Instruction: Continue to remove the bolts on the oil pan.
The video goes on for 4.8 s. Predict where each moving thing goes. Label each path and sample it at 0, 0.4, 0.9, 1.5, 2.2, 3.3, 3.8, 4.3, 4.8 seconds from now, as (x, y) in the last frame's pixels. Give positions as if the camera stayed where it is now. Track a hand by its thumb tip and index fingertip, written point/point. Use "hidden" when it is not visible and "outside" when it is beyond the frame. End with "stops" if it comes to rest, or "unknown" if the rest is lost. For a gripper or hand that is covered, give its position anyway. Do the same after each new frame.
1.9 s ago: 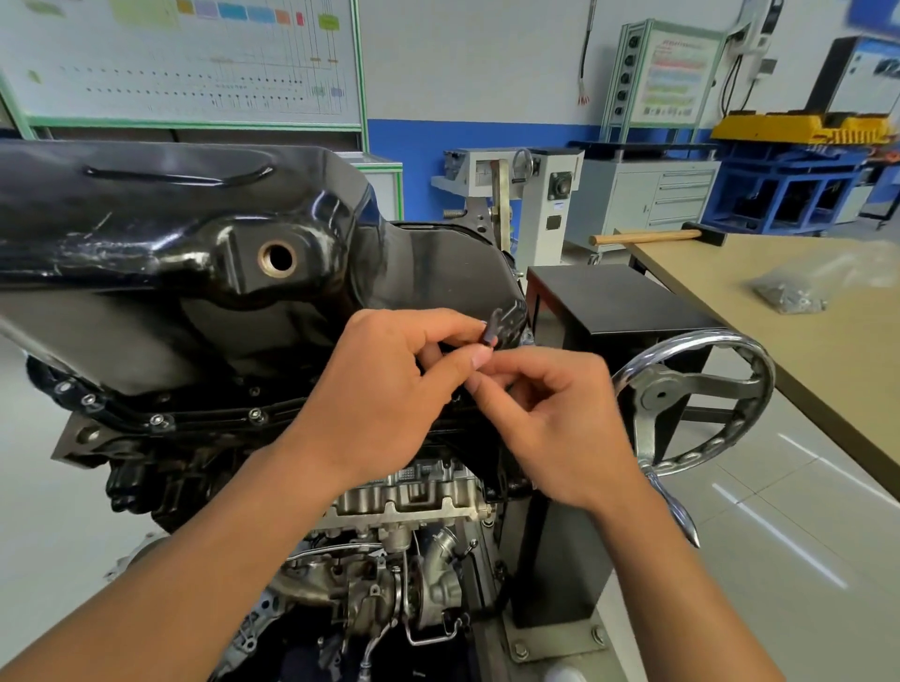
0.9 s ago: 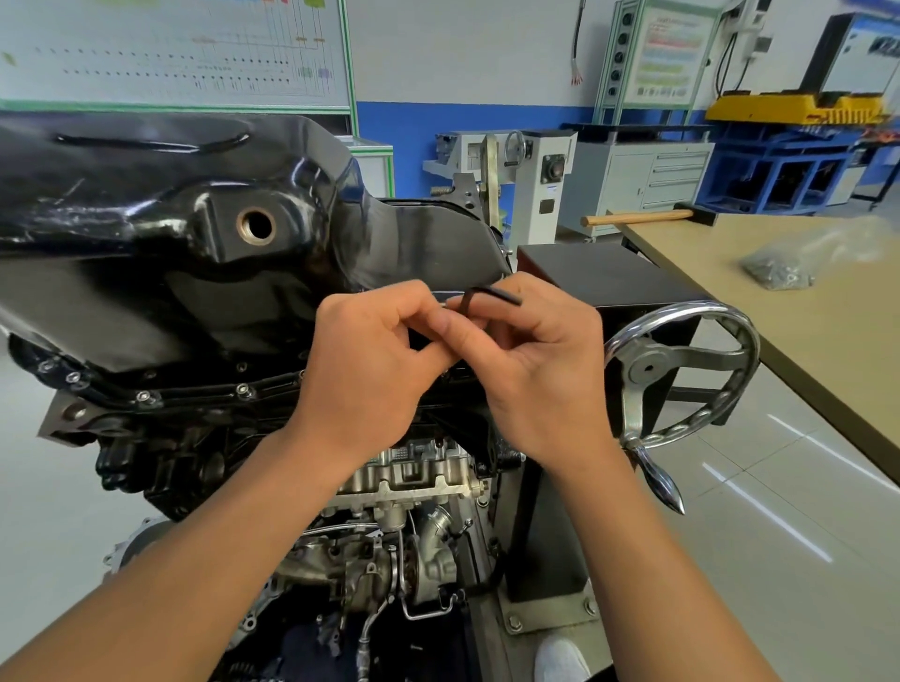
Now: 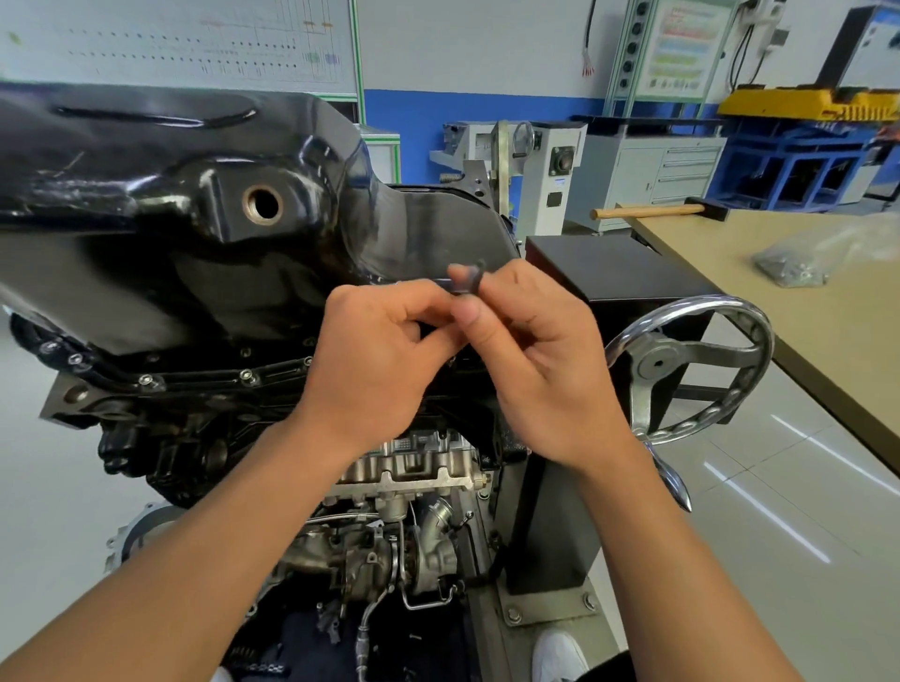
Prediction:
black L-shaped hex key: (471, 285) (479, 282) (476, 282) (470, 287) (476, 288) (480, 274) (474, 276) (481, 273) (495, 276)
left hand: (476, 315)/(477, 321) (471, 316)/(499, 300) (467, 322)/(493, 325) (477, 318)/(476, 326) (476, 324)/(495, 312) (469, 317)/(489, 314) (460, 315)/(470, 315) (470, 311)/(489, 321) (471, 360)/(458, 330)
right hand: (464, 303)/(448, 295) (474, 297)/(450, 282) (464, 292)/(453, 323) (456, 303)/(452, 319) (458, 294)/(444, 319) (468, 287)/(446, 289) (466, 291)/(444, 290) (466, 285)/(451, 299) (478, 280)/(453, 275)

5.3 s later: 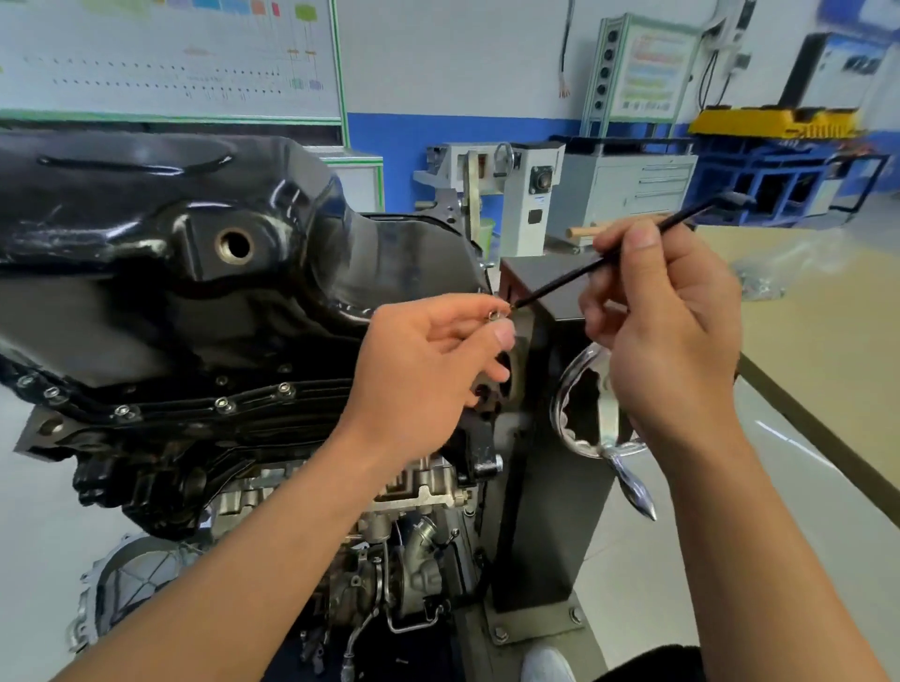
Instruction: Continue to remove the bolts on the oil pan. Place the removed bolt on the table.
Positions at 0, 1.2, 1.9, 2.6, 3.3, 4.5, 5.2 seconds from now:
black L-shaped hex key: (619, 253) outside (350, 314) (381, 315) (375, 313) (347, 311) (344, 315)
silver socket-head bolt: (495, 316) outside hidden hidden hidden hidden hidden
left hand: (499, 323)/(508, 307) outside (308, 373)/(305, 349) (334, 354)/(358, 330) (365, 340)/(386, 312) (345, 339)/(373, 335) (359, 324)/(363, 367)
right hand: (637, 220)/(592, 245) outside (311, 317)/(301, 329) (375, 301)/(381, 329) (366, 312)/(344, 307) (345, 325)/(335, 313) (348, 313)/(329, 320)

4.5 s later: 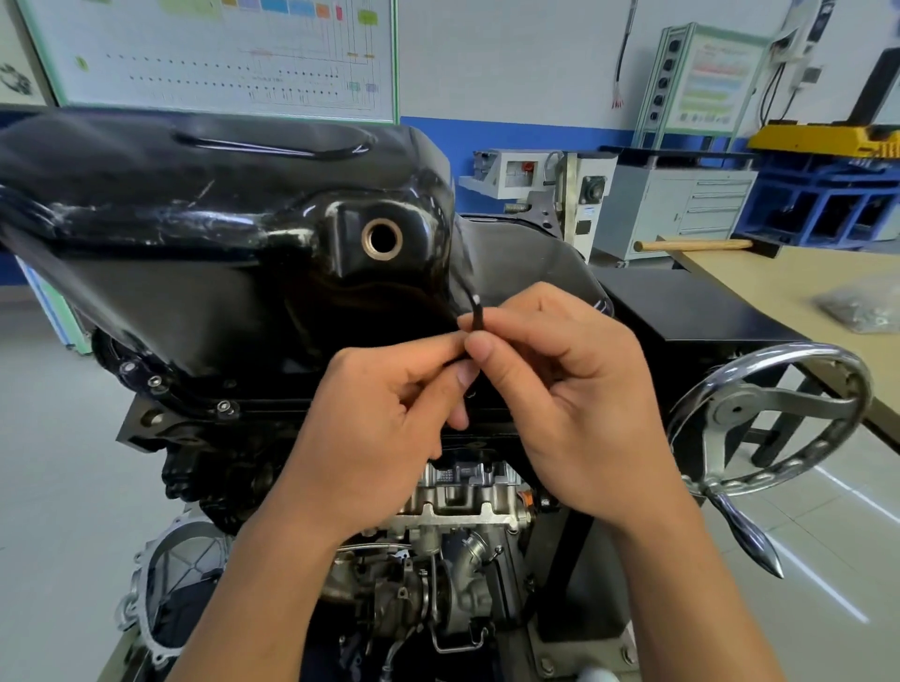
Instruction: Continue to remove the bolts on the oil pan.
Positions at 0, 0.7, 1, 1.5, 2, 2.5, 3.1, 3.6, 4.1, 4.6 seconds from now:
black L-shaped hex key: (477, 326) (473, 331) (493, 317) (494, 314) (497, 319) (493, 316) (495, 318) (501, 315) (492, 315) (499, 317)
left hand: (472, 359)/(512, 358) (495, 344)/(491, 393) (498, 349)/(475, 389) (506, 343)/(486, 369) (502, 354)/(478, 383) (510, 334)/(462, 384) (496, 351)/(479, 371) (506, 339)/(480, 386) (505, 339)/(499, 362) (503, 348)/(482, 376)
right hand: (471, 342)/(459, 328) (477, 329)/(451, 335) (473, 327)/(466, 327) (478, 332)/(482, 326) (464, 328)/(477, 349) (461, 327)/(475, 338) (463, 328)/(470, 341) (463, 328)/(489, 363) (466, 328)/(473, 331) (471, 332)/(478, 342)

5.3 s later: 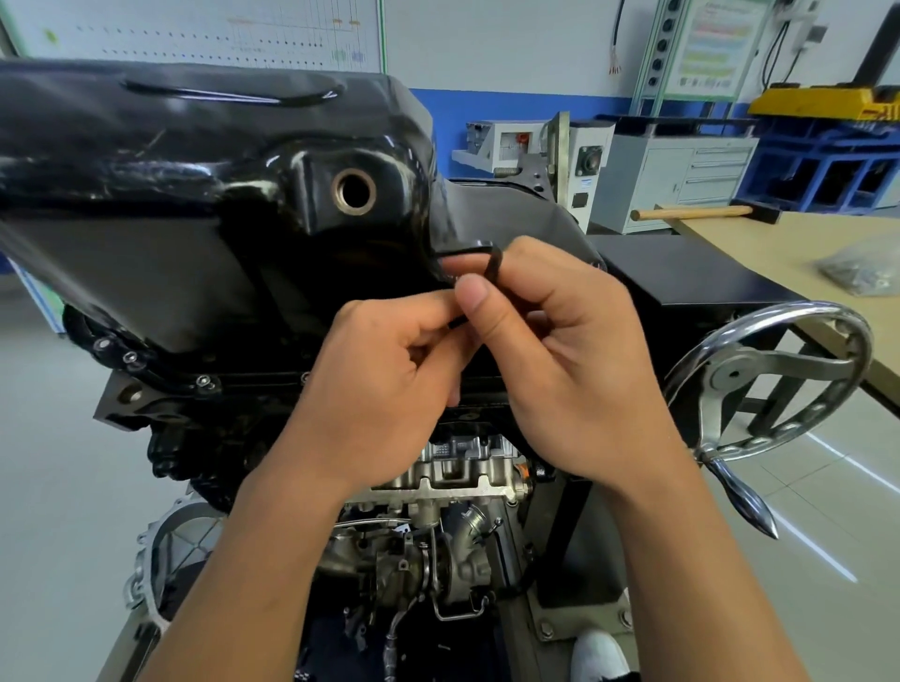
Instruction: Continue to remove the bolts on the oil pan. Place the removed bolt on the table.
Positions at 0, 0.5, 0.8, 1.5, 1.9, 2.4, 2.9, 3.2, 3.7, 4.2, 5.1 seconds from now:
black L-shaped hex key: (488, 276) (502, 268) (516, 281) (499, 269) (513, 271) (490, 268) (889, 192) outside outside outside (491, 322)
silver socket-head bolt: hidden (464, 360) (458, 358) (459, 355) (460, 356) (465, 353) (655, 348) outside hidden hidden outside
left hand: (482, 314)/(498, 365) (490, 362)/(473, 345) (477, 361)/(474, 360) (475, 358)/(471, 361) (474, 358)/(472, 360) (474, 353)/(474, 359) (612, 340)/(630, 369) outside outside outside (506, 387)/(542, 377)
right hand: (469, 282)/(452, 303) (481, 278)/(460, 278) (471, 277)/(477, 305) (477, 273)/(465, 290) (488, 272)/(463, 262) (479, 278)/(466, 263) (870, 185)/(872, 164) outside outside outside (469, 335)/(485, 384)

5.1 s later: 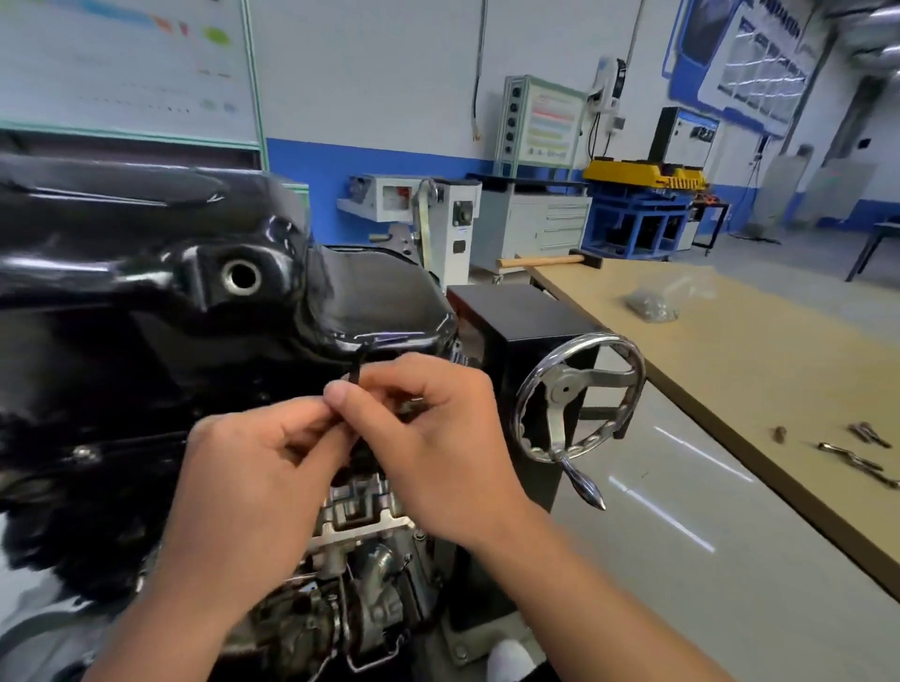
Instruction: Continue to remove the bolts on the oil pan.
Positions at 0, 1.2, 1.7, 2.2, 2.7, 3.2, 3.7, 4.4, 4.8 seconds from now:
black L-shaped hex key: (354, 371) (279, 355) (262, 349) (271, 345) (236, 369) (251, 373) (234, 374) (249, 346) (241, 354)
left hand: (369, 419)/(392, 408) (240, 412)/(261, 371) (255, 378)/(276, 379) (266, 372)/(258, 387) (257, 374)/(252, 401) (248, 381)/(258, 381) (243, 371)/(254, 398) (255, 367)/(268, 370) (241, 384)/(272, 378)
right hand: (339, 383)/(355, 419) (268, 362)/(276, 393) (237, 360)/(249, 347) (232, 361)/(260, 353) (222, 377)/(233, 371) (230, 377)/(232, 362) (238, 376)/(222, 356) (234, 367)/(247, 350) (240, 374)/(232, 366)

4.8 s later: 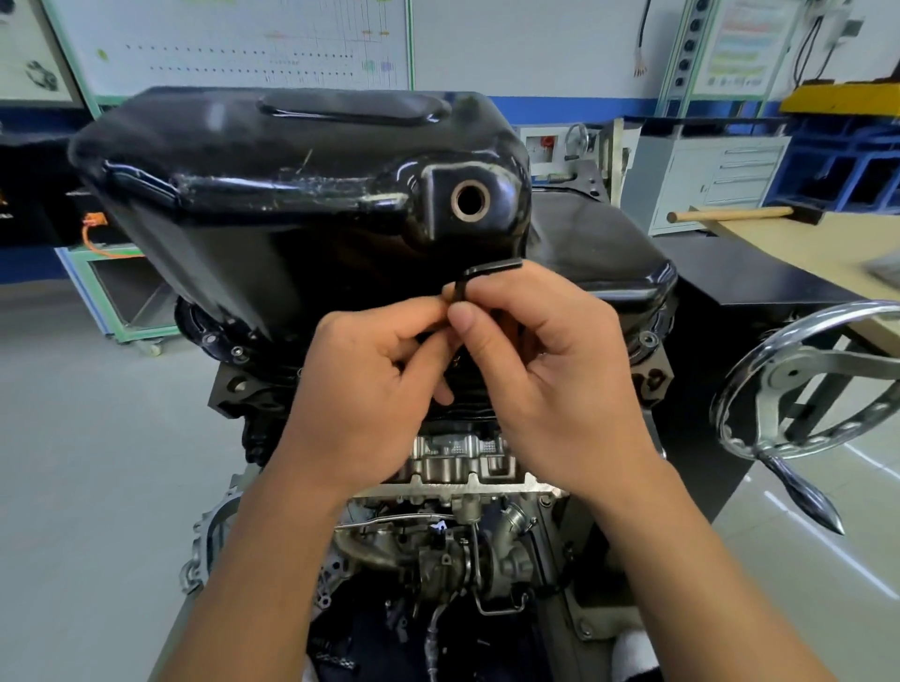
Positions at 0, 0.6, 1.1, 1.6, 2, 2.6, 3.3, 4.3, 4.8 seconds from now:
black L-shaped hex key: (460, 290) (458, 285) (473, 286) (463, 280) (481, 280) (479, 277) (485, 285) (488, 291) (484, 285)
left hand: (456, 322)/(488, 319) (454, 314)/(475, 296) (455, 319)/(479, 320) (459, 313)/(480, 312) (464, 318)/(492, 318) (464, 302)/(475, 307) (482, 315)/(490, 309) (475, 318)/(496, 344) (474, 312)/(493, 322)
right hand: (459, 311)/(450, 303) (462, 304)/(445, 308) (453, 305)/(449, 301) (457, 299)/(447, 283) (452, 298)/(449, 296) (460, 295)/(460, 281) (465, 291)/(468, 290) (461, 301)/(449, 290) (461, 298)/(453, 297)

